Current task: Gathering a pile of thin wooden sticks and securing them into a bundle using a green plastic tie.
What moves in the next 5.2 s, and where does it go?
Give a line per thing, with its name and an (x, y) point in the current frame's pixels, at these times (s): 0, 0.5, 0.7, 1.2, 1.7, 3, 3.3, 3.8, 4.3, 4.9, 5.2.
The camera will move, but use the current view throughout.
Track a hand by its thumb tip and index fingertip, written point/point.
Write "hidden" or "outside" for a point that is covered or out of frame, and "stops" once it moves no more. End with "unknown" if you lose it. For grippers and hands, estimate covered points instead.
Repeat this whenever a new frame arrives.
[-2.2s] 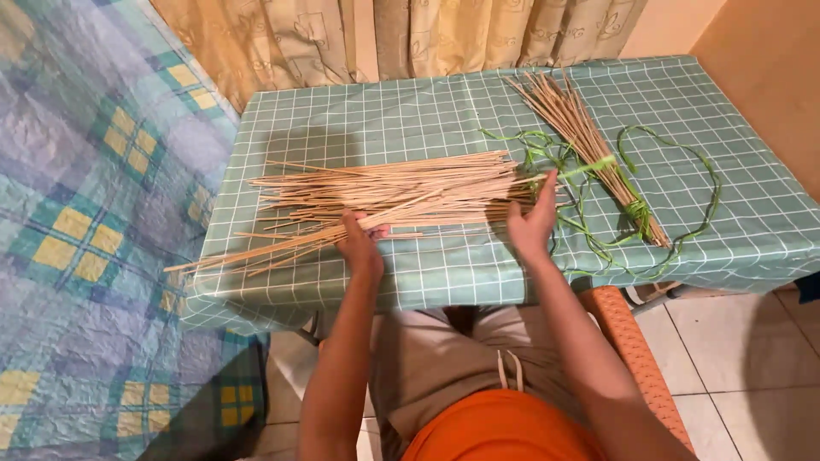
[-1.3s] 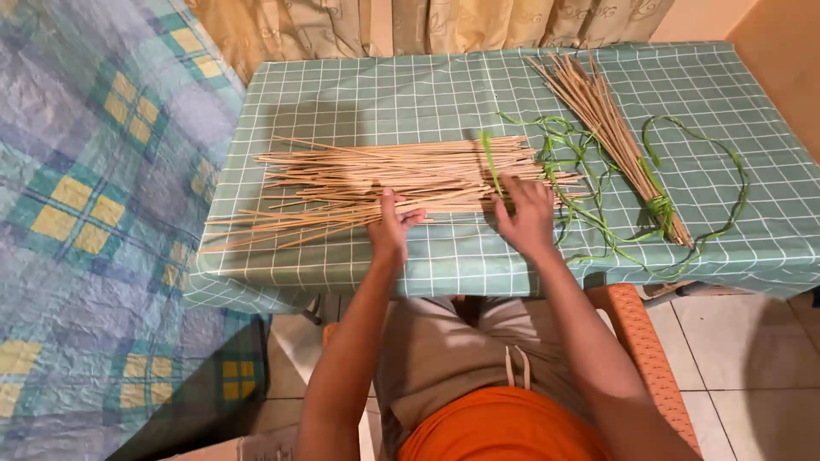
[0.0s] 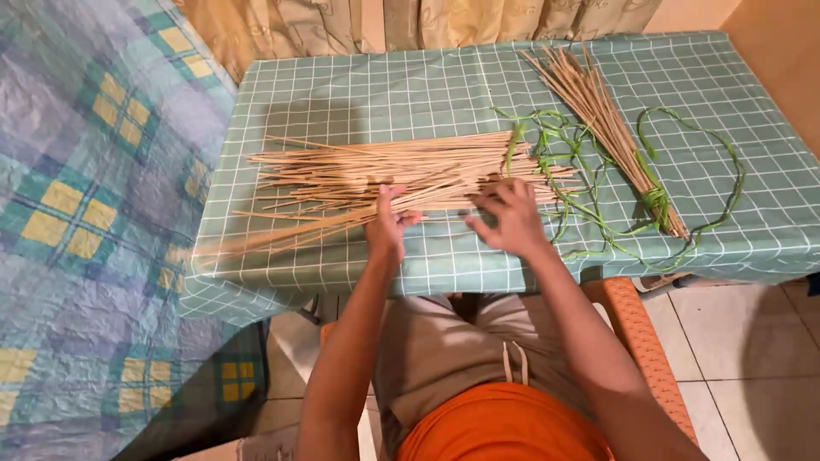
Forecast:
handful of thin wooden sticks: (336, 220) (337, 219) (341, 217) (344, 210) (332, 220) (347, 211) stops
short green plastic tie: (512, 146) (527, 147) (545, 155) stops
right hand: (467, 216)/(474, 203) (492, 206)/(489, 200) (507, 202)/(496, 187) (494, 201)/(474, 195) (519, 178)/(519, 164) (497, 204)/(492, 195) (509, 198)/(498, 180) (502, 201)/(485, 193) (504, 197)/(491, 195) (505, 198)/(489, 191) (496, 200)/(479, 198)

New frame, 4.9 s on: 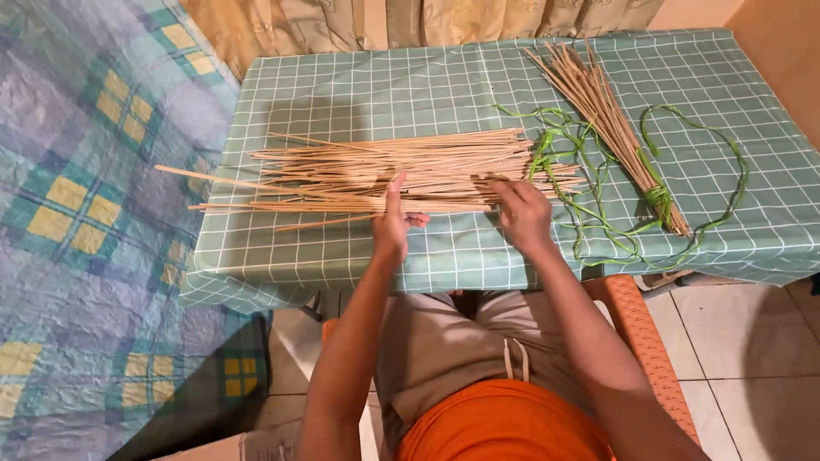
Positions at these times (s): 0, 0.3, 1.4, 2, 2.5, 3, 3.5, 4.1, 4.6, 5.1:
left hand: (390, 183)/(401, 173) (390, 185)/(409, 187) (374, 186)/(396, 195) (381, 186)/(403, 199) (384, 183)/(401, 180) (383, 185)/(402, 193) (379, 184)/(394, 194) (388, 184)/(408, 195) (386, 184)/(409, 198) (385, 180)/(414, 190)
right hand: (506, 193)/(490, 186) (496, 195)/(480, 192) (488, 205)/(484, 201) (517, 189)/(503, 168) (501, 201)/(481, 178) (501, 187)/(493, 176) (500, 179)/(503, 168) (496, 202)/(490, 190) (505, 207)/(506, 188) (523, 186)/(510, 173)

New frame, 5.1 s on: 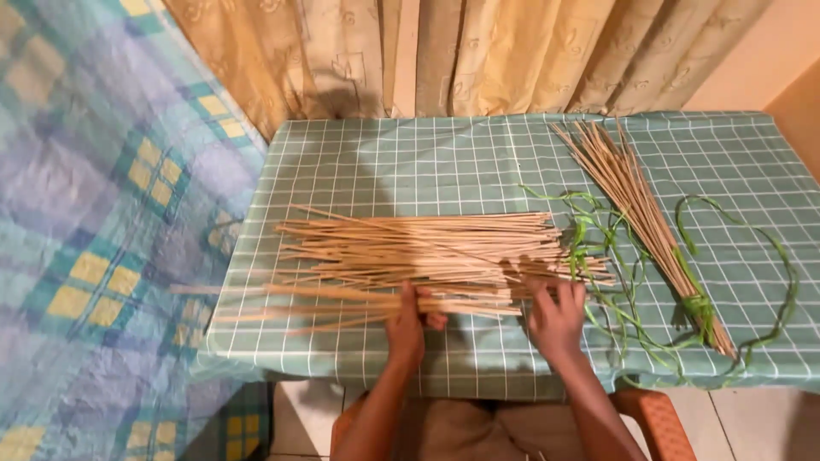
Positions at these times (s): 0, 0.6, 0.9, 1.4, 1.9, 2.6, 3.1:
left hand: (400, 285)/(428, 292) (402, 279)/(423, 289) (412, 297)/(438, 303) (407, 295)/(415, 282) (414, 288)/(413, 272) (412, 294)/(419, 272) (402, 298)/(428, 283)
right hand: (541, 299)/(528, 286) (535, 303)/(520, 284) (530, 305)/(514, 285) (520, 309)/(508, 286) (517, 311)/(502, 293) (528, 312)/(511, 295) (523, 316)/(496, 299)

